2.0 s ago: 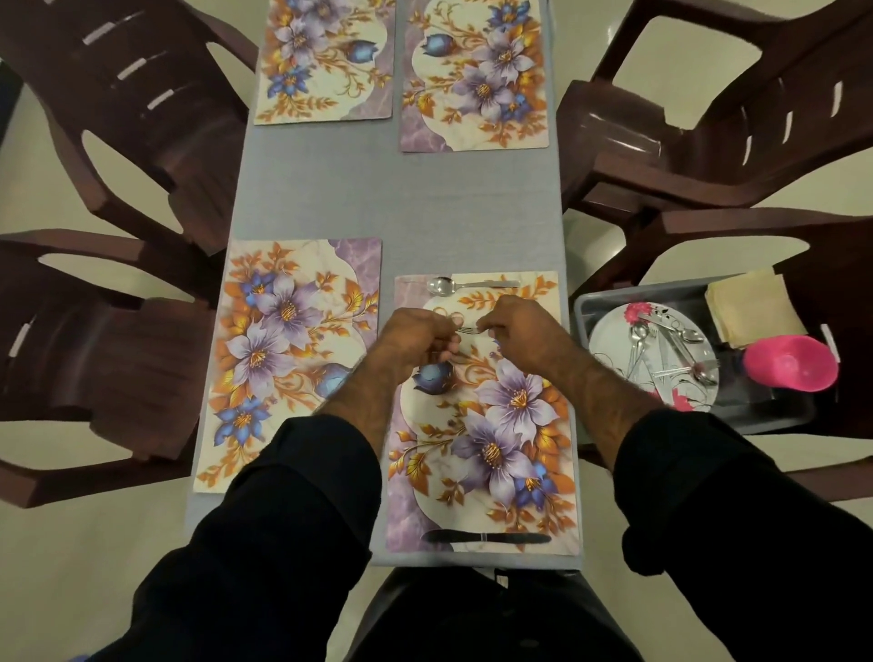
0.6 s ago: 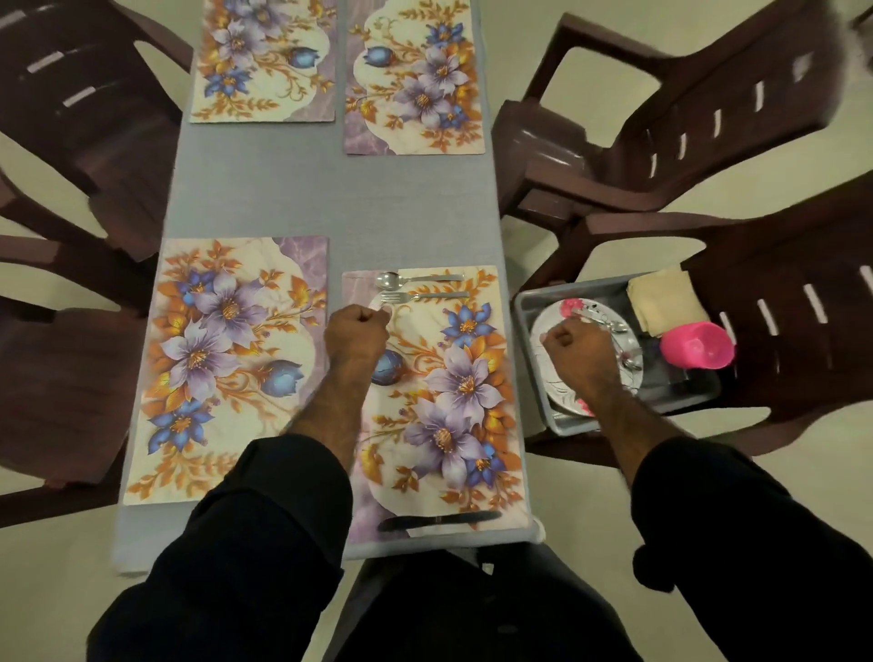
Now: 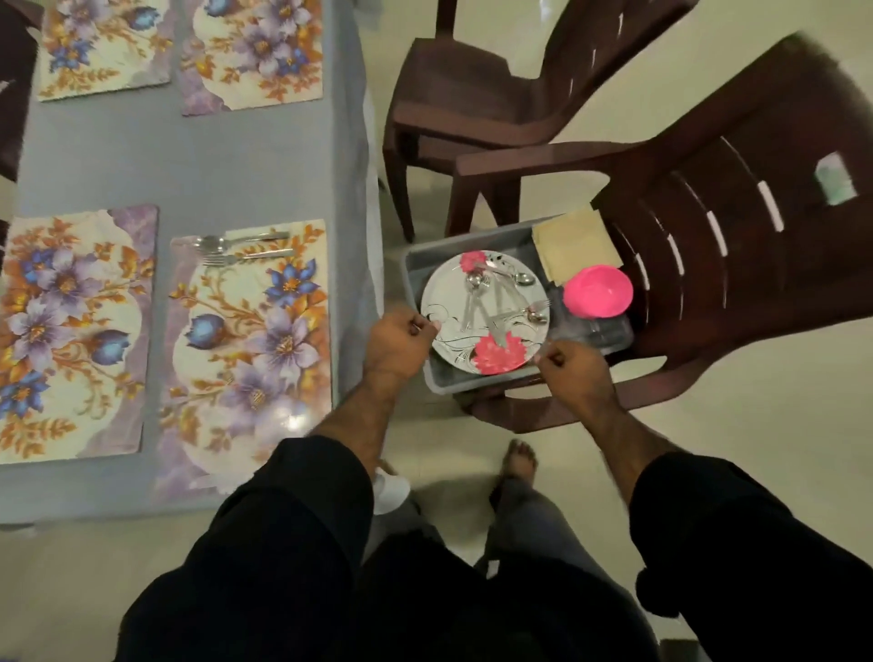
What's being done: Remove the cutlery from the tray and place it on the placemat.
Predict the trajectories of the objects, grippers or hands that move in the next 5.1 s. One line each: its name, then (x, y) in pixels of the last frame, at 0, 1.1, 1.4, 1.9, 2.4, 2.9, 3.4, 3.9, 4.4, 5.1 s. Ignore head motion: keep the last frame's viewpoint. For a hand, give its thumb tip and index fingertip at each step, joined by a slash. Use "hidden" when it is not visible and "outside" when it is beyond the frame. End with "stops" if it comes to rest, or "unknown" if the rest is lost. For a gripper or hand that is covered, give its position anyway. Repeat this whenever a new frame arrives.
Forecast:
steel table knife: hidden hidden (487, 287) (487, 287) (497, 293) (527, 293) (526, 312) (553, 327) (581, 321) (558, 323)
steel fork: hidden (470, 288) (458, 280) (447, 279) (452, 288) (469, 288) (475, 309) (491, 322) (515, 315) (488, 313)
steel spoon: (472, 296) (472, 296) (472, 296) (472, 296) (472, 296) (472, 296) (472, 296) (472, 296) (520, 311) (489, 309)
left hand: (437, 322)/(427, 333) (470, 299)/(469, 302) (453, 295)/(457, 285) (453, 298)/(455, 289) (459, 300)/(459, 299) (484, 299)/(472, 301) (474, 317)/(471, 319) (506, 342)/(496, 337) (522, 323)/(514, 324) (503, 313)/(485, 314)
right hand: (542, 361)/(546, 369) (501, 320)/(502, 324) (487, 302)/(497, 303) (482, 306)/(494, 304) (490, 320)/(507, 304) (518, 305)/(517, 310) (519, 322)/(521, 327) (547, 336)/(547, 339) (569, 331)/(569, 334) (553, 331)/(552, 334)

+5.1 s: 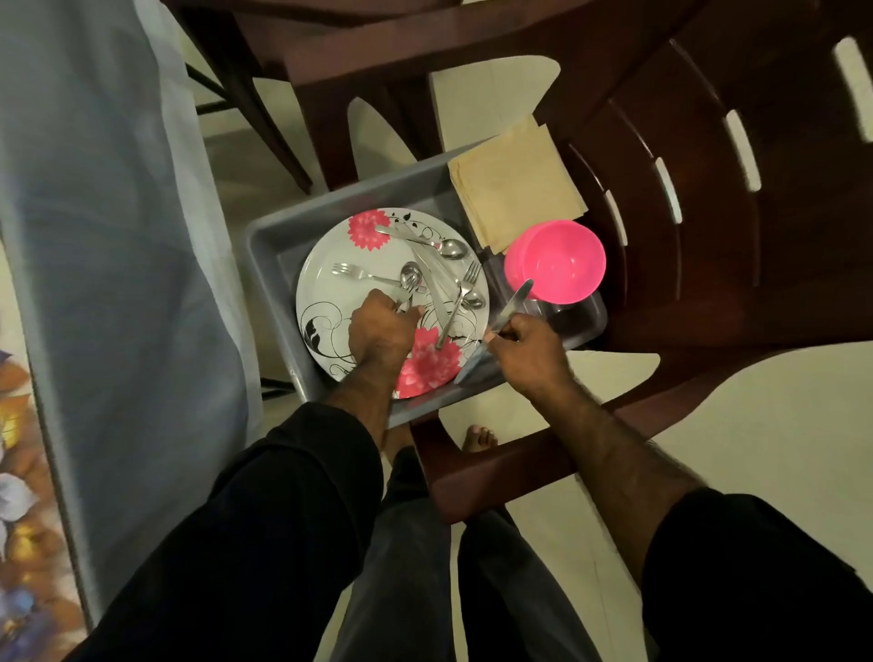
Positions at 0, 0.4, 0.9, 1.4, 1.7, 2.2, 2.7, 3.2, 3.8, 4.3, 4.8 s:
steel table knife: (495, 329) (504, 309) (331, 393) outside outside outside outside outside outside outside outside
steel fork: (398, 307) (401, 301) (93, 424) outside outside outside outside outside outside outside outside
steel spoon: (406, 292) (403, 321) (32, 479) outside outside outside outside outside outside outside outside
left hand: (420, 306)/(395, 309) (410, 330)/(405, 335) (142, 447)/(162, 446) outside outside outside outside outside outside outside outside
right hand: (491, 334)/(490, 340) (495, 322)/(495, 326) (324, 393)/(341, 405) outside outside outside outside outside outside outside outside

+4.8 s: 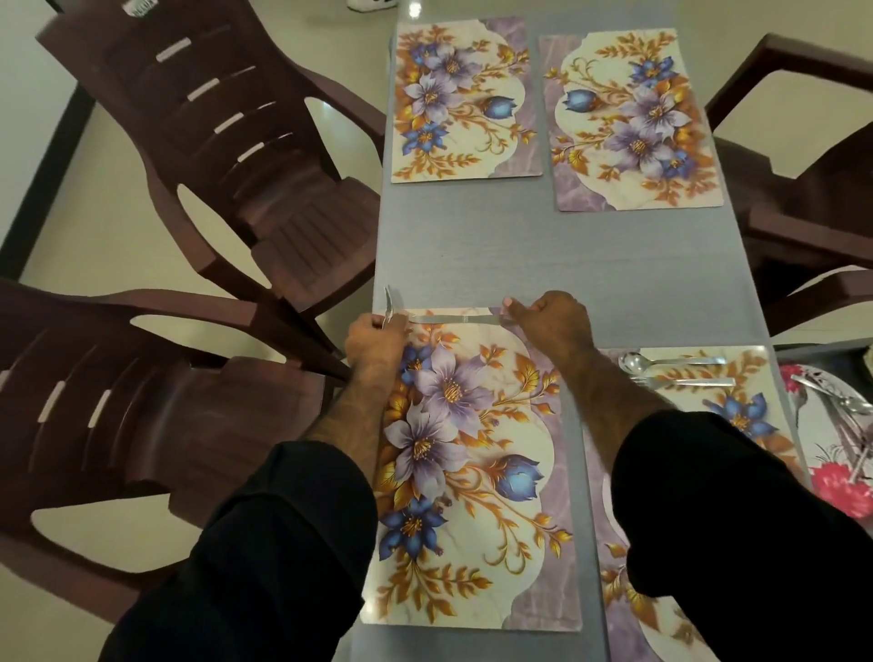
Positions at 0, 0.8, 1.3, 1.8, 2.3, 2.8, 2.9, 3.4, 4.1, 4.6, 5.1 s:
steel fork: (387, 308) (431, 492) (327, 581) (387, 590) (395, 579) (401, 574) (429, 579) (475, 569) (473, 571) stops
steel spoon: (393, 308) (452, 481) (408, 589) (472, 630) (470, 610) (478, 610) stops
left hand: (398, 316)/(393, 325) (435, 478)/(446, 491) (352, 567)/(361, 579) (413, 630)/(411, 633) (419, 604)/(407, 612) (405, 578)/(411, 590) (422, 598)/(428, 588) (429, 574)/(438, 575) (441, 566)/(434, 575) (402, 546)/(397, 563) (550, 638)/(536, 644)
right hand: (508, 296)/(532, 316) (494, 454)/(495, 462) (475, 622)/(459, 612) (541, 649)/(541, 634) (525, 613)/(528, 617) (532, 575)/(546, 597) (513, 568)/(518, 590) (530, 558)/(525, 555) (521, 569)/(523, 564) (589, 567)/(591, 580) outside

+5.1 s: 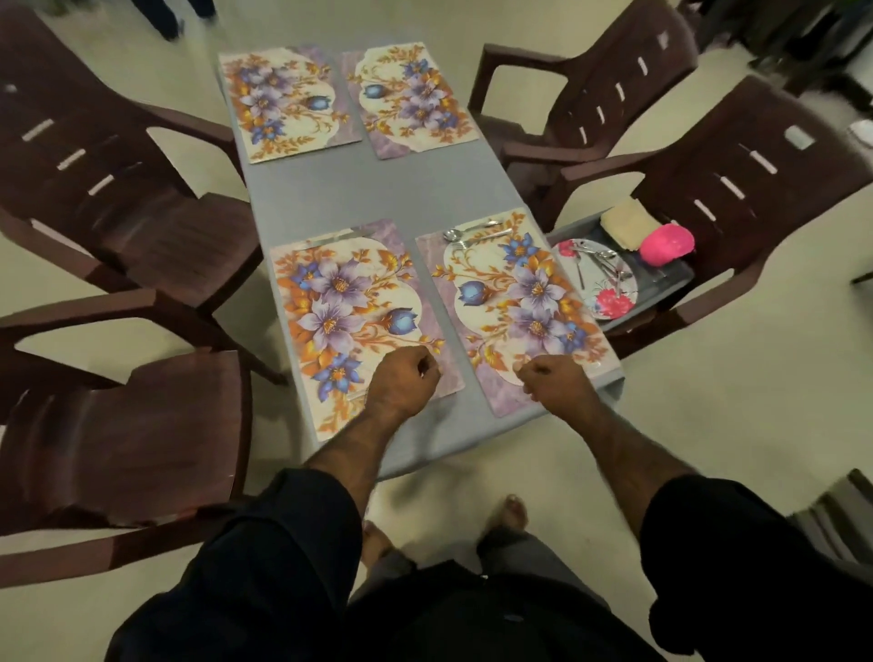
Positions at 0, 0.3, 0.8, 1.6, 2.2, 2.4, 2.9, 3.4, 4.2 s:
steel spoon: hidden hidden hidden (642, 239) (607, 261) (612, 267) (618, 247) (615, 257) (646, 247)
steel table knife: hidden hidden hidden hidden (604, 247) (604, 247) (604, 247) (603, 260) (627, 237)
left hand: (435, 370)/(429, 377) (522, 370)/(519, 378) (673, 338)/(667, 345) (613, 272)/(617, 272) (591, 276)/(584, 280) (589, 273)/(575, 276) (587, 273)/(584, 273) (581, 278)/(576, 281) (604, 284)/(607, 273)
right hand: (519, 372)/(526, 390) (592, 380)/(596, 399) (735, 360)/(740, 383) (653, 270)/(658, 273) (605, 267)/(604, 262) (609, 268)/(606, 270) (611, 251)/(611, 250) (607, 268)/(607, 266) (626, 252)/(627, 249)

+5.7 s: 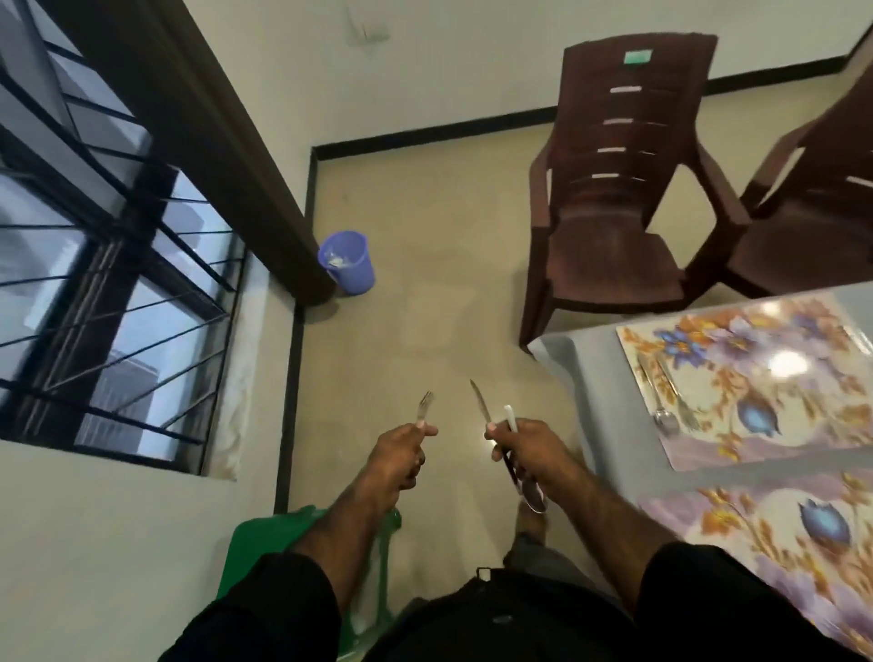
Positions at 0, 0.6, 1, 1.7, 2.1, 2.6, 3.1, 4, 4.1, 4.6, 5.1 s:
steel fork: (420, 420) (385, 267) (383, 163) (433, 48) outside outside outside outside outside outside outside
steel spoon: (524, 461) (468, 258) (438, 163) (494, 30) outside outside outside outside outside outside outside
steel table knife: (494, 430) (442, 244) (419, 153) (459, 33) outside outside outside outside outside outside outside
left hand: (417, 424)/(433, 435) (398, 265)/(401, 267) (394, 160)/(398, 167) (437, 56)/(440, 55) (487, 1)/(485, 5) outside outside outside outside outside outside
right hand: (489, 425)/(490, 440) (442, 249)/(446, 253) (419, 151)/(417, 158) (479, 18)/(480, 23) outside outside outside outside outside outside outside

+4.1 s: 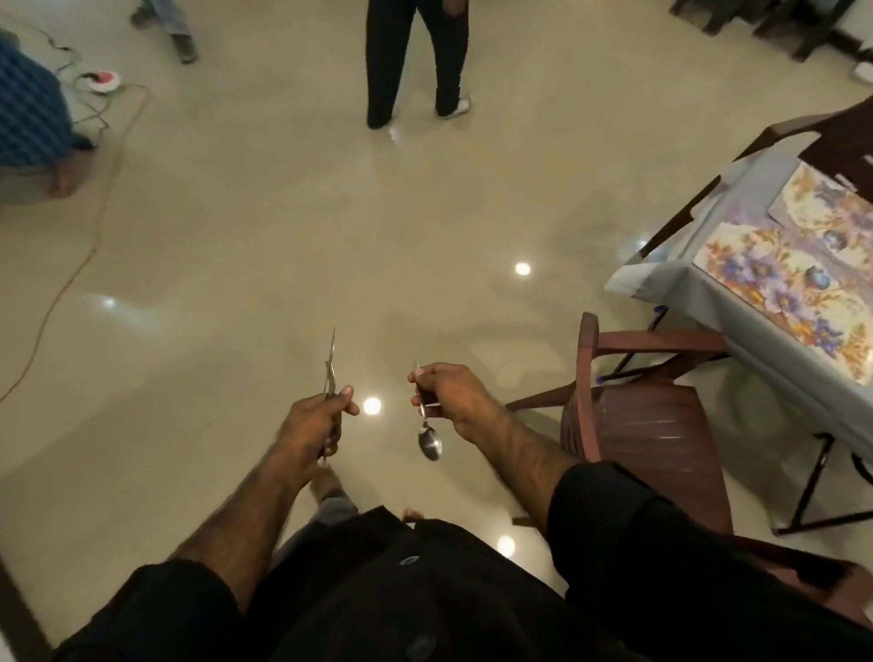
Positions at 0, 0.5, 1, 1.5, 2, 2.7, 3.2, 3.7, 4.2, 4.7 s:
steel fork: (327, 403) (401, 199) (509, 134) (642, 105) (702, 121) (807, 200) (783, 213) (752, 228) stops
steel spoon: (424, 414) (441, 232) (585, 166) (674, 116) (734, 178) (793, 218) (751, 257) (731, 264) (733, 252) (734, 255)
steel table knife: (330, 382) (403, 170) (528, 106) (666, 66) (770, 129) (824, 179) (782, 209) (760, 220) (755, 211) (752, 212)
left hand: (347, 391)/(355, 413) (419, 200)/(415, 216) (520, 118)/(520, 142) (645, 100)/(633, 112) (711, 126)/(693, 133) (801, 207)/(791, 207) (765, 219)/(766, 215) (745, 228)/(747, 226) (738, 222)/(754, 223) (735, 220)/(753, 222)
right hand: (421, 381)/(411, 385) (459, 212)/(455, 215) (590, 148)/(582, 151) (672, 94)/(664, 104) (773, 184)/(770, 175) (788, 211)/(780, 198) (744, 245)/(741, 244) (727, 251)/(728, 257) (729, 250)/(729, 256) (719, 248)/(727, 254)

